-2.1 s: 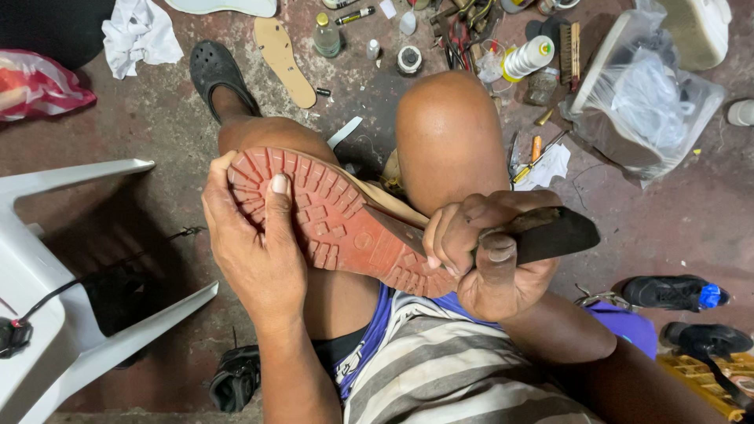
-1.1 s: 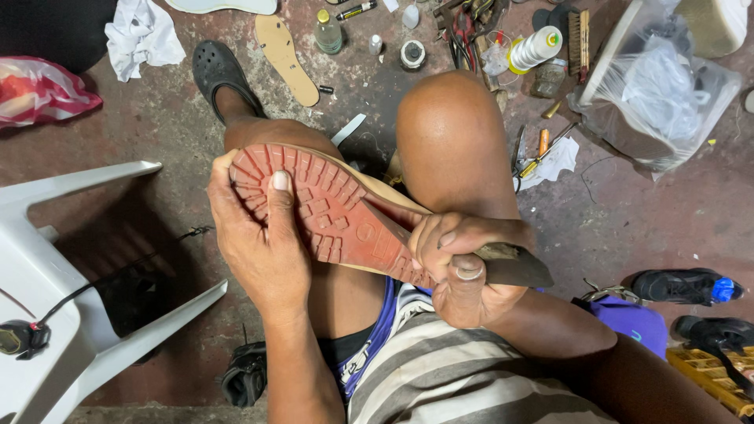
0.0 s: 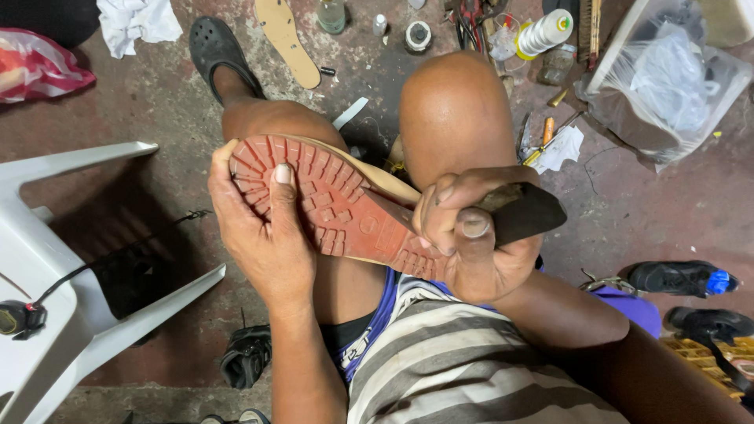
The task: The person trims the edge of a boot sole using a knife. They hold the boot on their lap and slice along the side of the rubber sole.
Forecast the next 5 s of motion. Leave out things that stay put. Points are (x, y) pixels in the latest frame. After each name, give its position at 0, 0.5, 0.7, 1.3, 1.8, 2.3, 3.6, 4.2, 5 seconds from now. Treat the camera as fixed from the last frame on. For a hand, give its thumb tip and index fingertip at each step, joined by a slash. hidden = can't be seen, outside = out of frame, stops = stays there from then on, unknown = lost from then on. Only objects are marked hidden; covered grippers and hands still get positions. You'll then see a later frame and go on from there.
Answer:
large dark curved knife: (465, 217) (440, 219) (435, 222) (465, 225) (453, 234) (464, 225) (400, 322) (397, 317) (383, 303)
left hand: (280, 167)/(233, 143) (284, 167)/(237, 149) (285, 167)/(238, 149) (277, 166)/(236, 143) (276, 166)/(235, 140) (272, 175)/(236, 151) (263, 193)/(235, 175) (264, 193)/(237, 175) (272, 193)/(243, 175)
right hand: (469, 222)/(452, 200) (434, 220)/(416, 199) (430, 224)/(409, 209) (468, 221)/(449, 203) (460, 246)/(440, 220) (472, 232)/(450, 200) (355, 390)/(365, 336) (348, 372)/(362, 331) (334, 349)/(358, 311)

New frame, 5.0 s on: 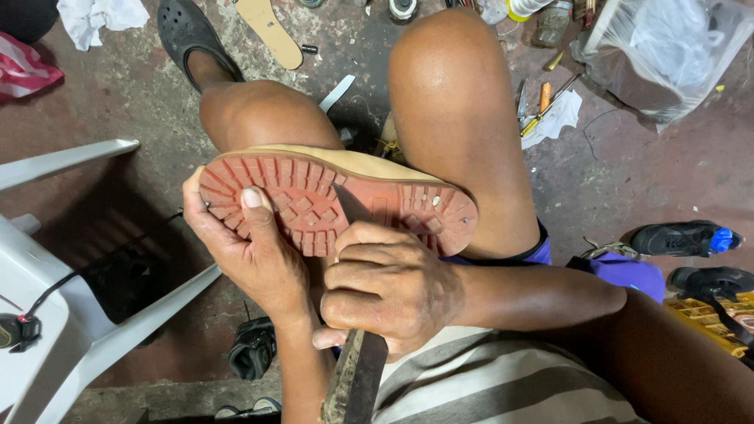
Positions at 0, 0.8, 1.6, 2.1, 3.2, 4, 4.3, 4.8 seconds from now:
large dark curved knife: (371, 300) (385, 310) (358, 293) (430, 232) (441, 239) (409, 211) (418, 211) (462, 254)
left hand: (247, 191)/(215, 174) (245, 196)/(213, 177) (251, 192)/(213, 177) (249, 191)/(209, 171) (253, 184)/(211, 168) (262, 176)/(215, 164) (259, 177)/(214, 164) (253, 179)/(204, 161)
right hand: (322, 352)/(345, 311) (336, 361)/(359, 328) (317, 344)/(328, 305) (399, 243)/(408, 265) (417, 242)/(409, 264) (380, 220)/(401, 248) (392, 210)/(411, 241) (457, 276)/(447, 276)

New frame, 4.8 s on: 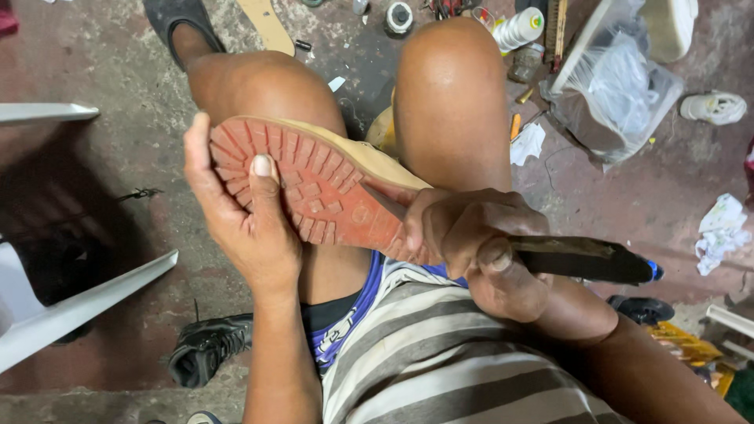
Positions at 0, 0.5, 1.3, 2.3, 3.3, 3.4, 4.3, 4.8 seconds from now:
large dark curved knife: (489, 247) (483, 228) (462, 211) (438, 202) (434, 197) (434, 191) (526, 264) (460, 229)
left hand: (259, 159)/(208, 132) (269, 153)/(220, 123) (275, 149)/(226, 119) (271, 152)/(224, 125) (281, 153)/(226, 121) (280, 152)/(224, 123) (268, 156)/(219, 124) (272, 157)/(220, 127)
right hand: (496, 263)/(463, 271) (484, 239)/(451, 256) (459, 221)/(435, 241) (427, 194)/(422, 237) (431, 208)/(428, 239) (434, 191)/(428, 230) (561, 321)/(493, 289) (462, 253)/(445, 255)

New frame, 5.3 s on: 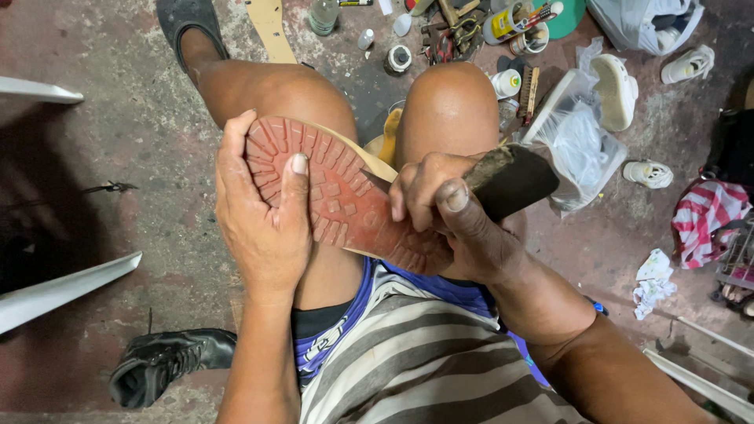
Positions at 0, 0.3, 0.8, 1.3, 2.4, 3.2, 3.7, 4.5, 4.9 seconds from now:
tan boot with red rubber sole: (346, 197) (345, 195) (343, 196) (344, 195) (384, 216) (394, 204) (396, 202) stops
large dark curved knife: (454, 197) (453, 203) (453, 189) (445, 173) (537, 250) (559, 223) (562, 209) (561, 180) (542, 189)
left hand: (295, 155)/(248, 122) (297, 156)/(248, 122) (294, 158)/(251, 127) (294, 153)/(248, 121) (357, 169)/(341, 117) (373, 142)/(362, 96) (380, 143)/(367, 96) (379, 141)/(366, 95) (380, 136)/(370, 93)
right hand: (455, 195)/(435, 232) (453, 199)/(431, 227) (450, 165)/(437, 217) (432, 135)/(420, 196) (618, 243)/(505, 263) (620, 217)/(513, 239) (621, 186)/(515, 231) (598, 153)/(506, 211) (572, 168)/(495, 216)

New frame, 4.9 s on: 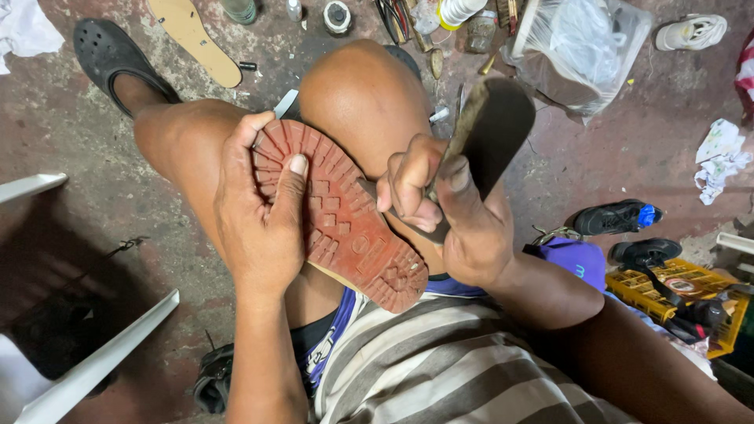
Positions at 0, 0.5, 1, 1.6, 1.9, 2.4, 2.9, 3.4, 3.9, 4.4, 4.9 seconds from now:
large dark curved knife: (454, 192) (465, 180) (462, 169) (451, 179) (449, 200) (489, 221) (504, 261) (479, 220) (466, 214) (463, 205) (458, 197)
left hand: (295, 156)/(265, 116) (299, 157)/(271, 118) (292, 159)/(264, 118) (293, 167)/(270, 134) (294, 174)/(268, 139) (305, 163)/(286, 118) (300, 161)/(279, 114) (303, 161)/(283, 114) (304, 154)/(285, 113) (306, 155)/(285, 114) (299, 159)/(281, 118)
right hand: (466, 173)/(422, 224) (495, 160)/(433, 208) (483, 131)/(435, 202) (461, 136)/(425, 209) (460, 149)/(425, 221) (518, 216)/(454, 249) (581, 281)/(471, 285) (514, 214)/(448, 243) (486, 214)/(439, 241) (476, 212)/(432, 230) (467, 180)/(436, 230)

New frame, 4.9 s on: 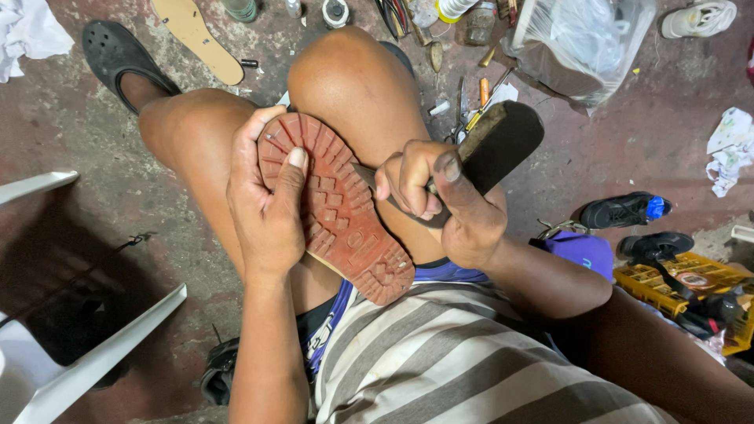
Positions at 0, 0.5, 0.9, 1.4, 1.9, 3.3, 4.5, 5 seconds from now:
large dark curved knife: (450, 183) (459, 158) (505, 238) (469, 196) (472, 191) (458, 178) (480, 221) (526, 271)
left hand: (300, 153)/(281, 114) (301, 157)/(284, 116) (302, 154)/(285, 110) (303, 156)/(286, 108) (308, 156)/(288, 107) (299, 144)/(285, 105) (327, 158)/(318, 113) (325, 158)/(319, 113)
right hand: (455, 164)/(431, 217) (457, 115)/(433, 191) (534, 232)/(476, 262) (484, 188)/(444, 226) (489, 178)/(444, 224) (469, 176)/(429, 206) (510, 218)/(451, 236) (605, 279)/(491, 288)

